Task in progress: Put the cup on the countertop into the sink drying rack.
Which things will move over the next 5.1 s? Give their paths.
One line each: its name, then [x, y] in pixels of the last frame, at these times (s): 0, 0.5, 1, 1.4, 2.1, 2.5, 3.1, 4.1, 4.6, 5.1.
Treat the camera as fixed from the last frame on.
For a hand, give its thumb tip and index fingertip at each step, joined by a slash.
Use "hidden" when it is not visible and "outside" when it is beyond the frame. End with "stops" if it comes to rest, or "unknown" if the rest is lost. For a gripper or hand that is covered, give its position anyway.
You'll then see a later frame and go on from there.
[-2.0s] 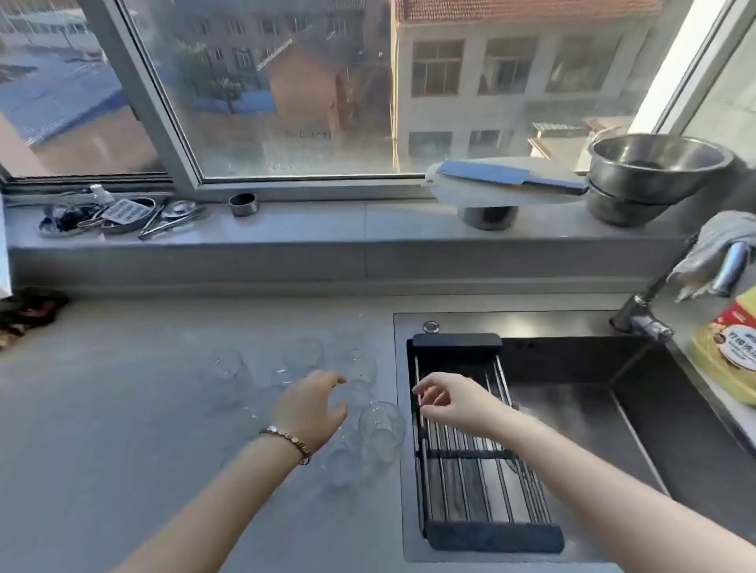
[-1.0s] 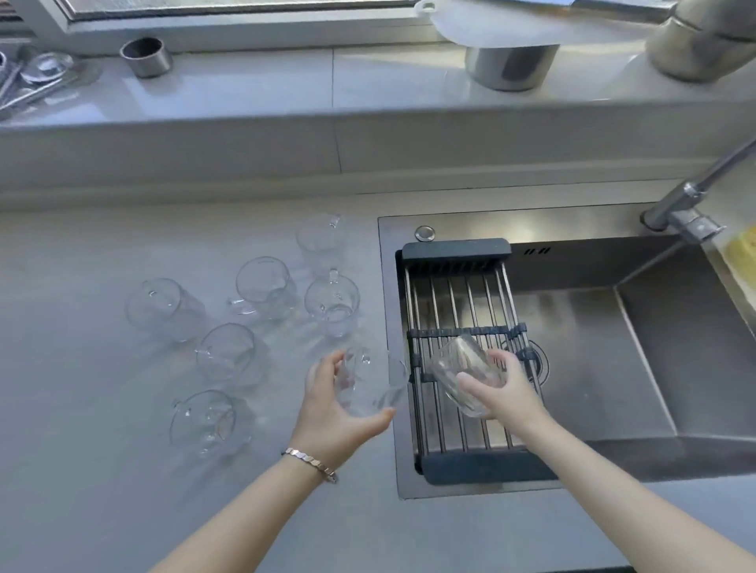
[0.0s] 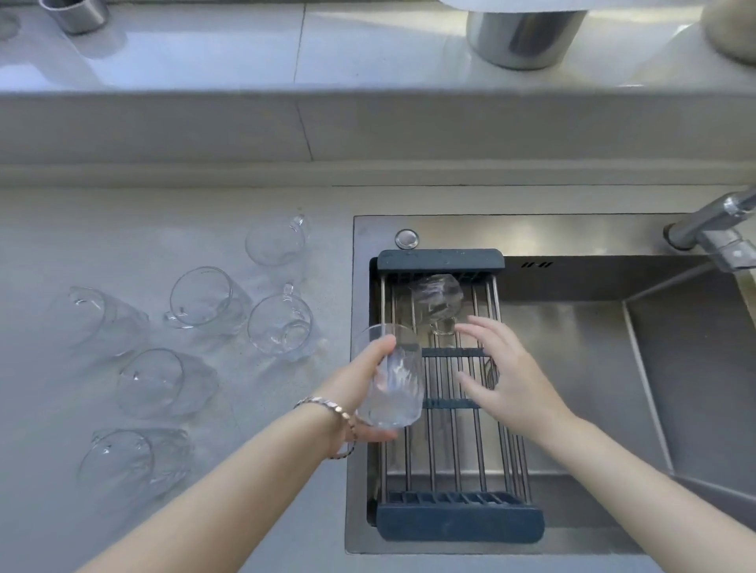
clear glass mug: [436, 299] [436, 299] [488, 291] [440, 297] [414, 297] [407, 298] stops
clear glass mug: [389, 376] [475, 351] [554, 322] [511, 319] [465, 296] stops
clear glass mug: [282, 326] [282, 326] [282, 326] [282, 326] [282, 326] [282, 326] [397, 386] [413, 350] [417, 336] [411, 345]
clear glass mug: [208, 301] [208, 301] [208, 301] [208, 301] [208, 301] [208, 301] [251, 324] [433, 407] [478, 363] [471, 346]
left hand: [404, 339]/[384, 371] [452, 316]/[477, 367] [481, 324]/[491, 272] [426, 330]/[438, 267] [419, 320]/[401, 255] [260, 316]/[245, 258] [274, 353]/[240, 287] [446, 380]/[402, 353] [414, 360]/[433, 317] [405, 360]/[406, 304]
right hand: [454, 373]/[450, 325] [456, 386]/[462, 318] [529, 354]/[554, 291] [491, 344]/[506, 287] [461, 323]/[479, 277] [323, 386]/[342, 312] [393, 419]/[401, 352] [421, 453]/[429, 388] [452, 359]/[492, 355] [452, 367]/[474, 340]

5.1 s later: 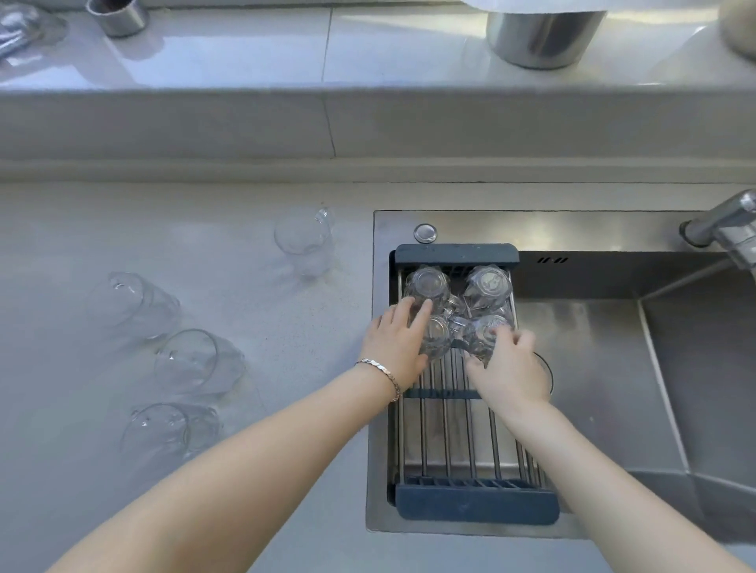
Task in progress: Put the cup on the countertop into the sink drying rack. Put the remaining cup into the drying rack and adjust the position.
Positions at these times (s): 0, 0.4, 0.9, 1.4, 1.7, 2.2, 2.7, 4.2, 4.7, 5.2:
clear glass mug: [304, 241] [304, 241] [318, 276] [470, 429] [427, 385] [444, 408] [434, 388] hidden [431, 387] [431, 387]
clear glass mug: [198, 363] [198, 363] [203, 360] [317, 429] [327, 451] [480, 467] [498, 389] stops
clear glass mug: [136, 305] [136, 305] [136, 305] [136, 305] [136, 305] [136, 305] [136, 305] [136, 305] [228, 337] [510, 475]
clear glass mug: [169, 435] [169, 435] [169, 435] [169, 435] [169, 435] [169, 435] [169, 435] [101, 382] [123, 392] [324, 444]
left hand: [424, 349]/[426, 295] [235, 372]/[217, 306] [225, 380]/[218, 331] [343, 445]/[330, 372] [355, 468]/[342, 391] [489, 438]/[425, 353] [428, 400]/[444, 350] [123, 405]/[85, 349] [141, 415]/[119, 359] [344, 469]/[321, 388]
right hand: [470, 356]/[491, 331] [318, 319]/[343, 271] [296, 299]/[337, 274] [451, 437]/[488, 397] [409, 382]/[449, 367] [459, 512]/[484, 422] [493, 413]/[506, 356] [133, 352]/[175, 274] [201, 353]/[231, 311] [496, 482]/[508, 450]

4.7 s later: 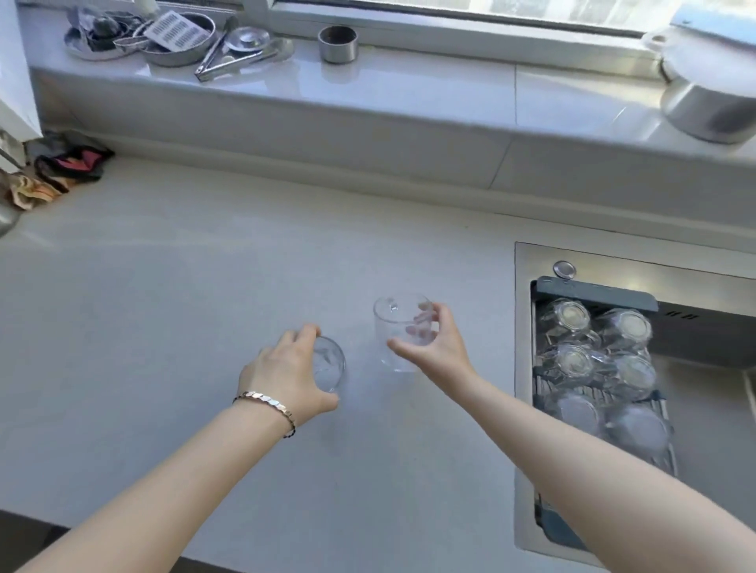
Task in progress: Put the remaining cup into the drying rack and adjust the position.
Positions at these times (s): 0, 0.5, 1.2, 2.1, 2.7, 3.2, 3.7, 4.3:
clear glass mug: [624, 330] [624, 330] [624, 330] [624, 330] [624, 330] [624, 328] [664, 313] [611, 333]
clear glass mug: [404, 332] [685, 517] [576, 478] stops
clear glass mug: [320, 364] [520, 445] [533, 487] [657, 484] [624, 482] [625, 492] stops
left hand: [336, 389]/[317, 334] [546, 474]/[517, 392] [573, 523]/[534, 433] [578, 488]/[589, 455] [596, 497]/[596, 461] [567, 324]/[593, 296] [563, 332]/[583, 302] [563, 334]/[575, 290]
right hand: [388, 342]/[413, 309] [680, 518]/[673, 490] [575, 466]/[585, 445] [656, 507]/[669, 451] [640, 502]/[628, 447] [616, 326]/[647, 313] [659, 320]/[674, 289] [625, 350]/[601, 305]

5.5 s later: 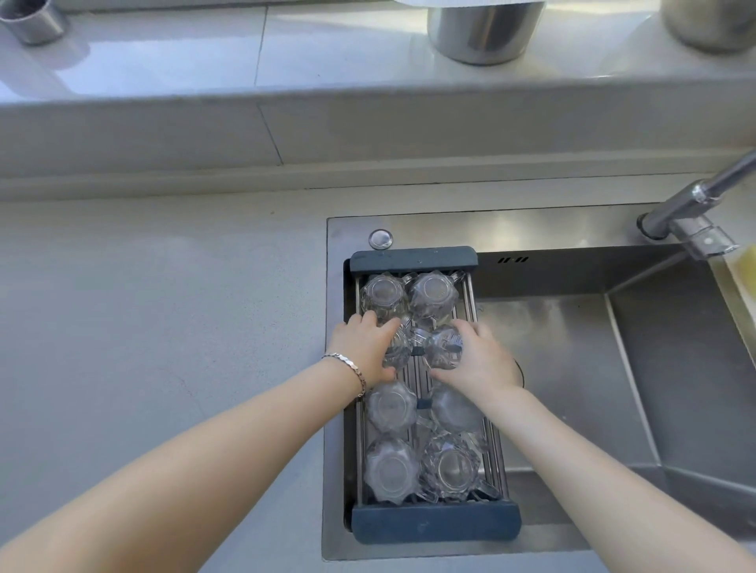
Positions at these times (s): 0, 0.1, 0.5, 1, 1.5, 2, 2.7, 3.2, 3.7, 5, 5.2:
clear glass mug: [445, 347] [445, 348] [469, 342] [447, 341] [434, 337] [438, 341] stops
clear glass mug: [456, 408] [456, 408] [456, 408] [456, 408] [456, 408] [456, 408] [449, 403] [477, 398] [445, 401] stops
clear glass mug: [451, 464] [451, 464] [451, 464] [451, 464] [451, 464] [451, 464] [451, 464] [451, 464] [451, 464] [500, 466] [501, 462]
left hand: [397, 366]/[397, 311] [400, 364]/[396, 312] [394, 362]/[395, 315] [394, 362]/[395, 310] [390, 362]/[393, 316] [390, 362]/[394, 314] [376, 424]/[422, 388] [398, 418]/[395, 373] [400, 418]/[393, 368] [382, 486]/[386, 436] [396, 486]/[377, 440]
right hand: [426, 367]/[449, 318] [432, 372]/[444, 317] [448, 355]/[483, 309] [425, 338]/[470, 327] [421, 354]/[444, 308] [422, 359]/[443, 316] [424, 415]/[465, 376] [484, 431]/[465, 369] [457, 422]/[442, 374] [478, 509]/[499, 425] [491, 517]/[498, 435]

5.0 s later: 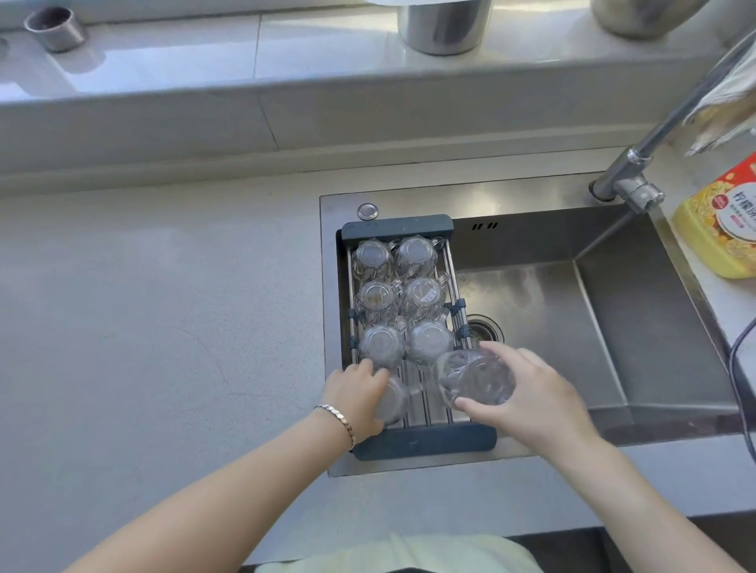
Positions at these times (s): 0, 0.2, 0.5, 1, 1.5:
clear glass mug: [475, 378] [477, 380] [436, 396] stops
left hand: [378, 415]/[380, 375] [390, 413]/[372, 379] [386, 412]/[375, 377] [390, 412]/[377, 377] [395, 418]/[375, 374]
right hand: [455, 401]/[471, 341] [467, 414]/[471, 352] [440, 424]/[420, 373] [416, 405]/[449, 372] [417, 410]/[449, 375]

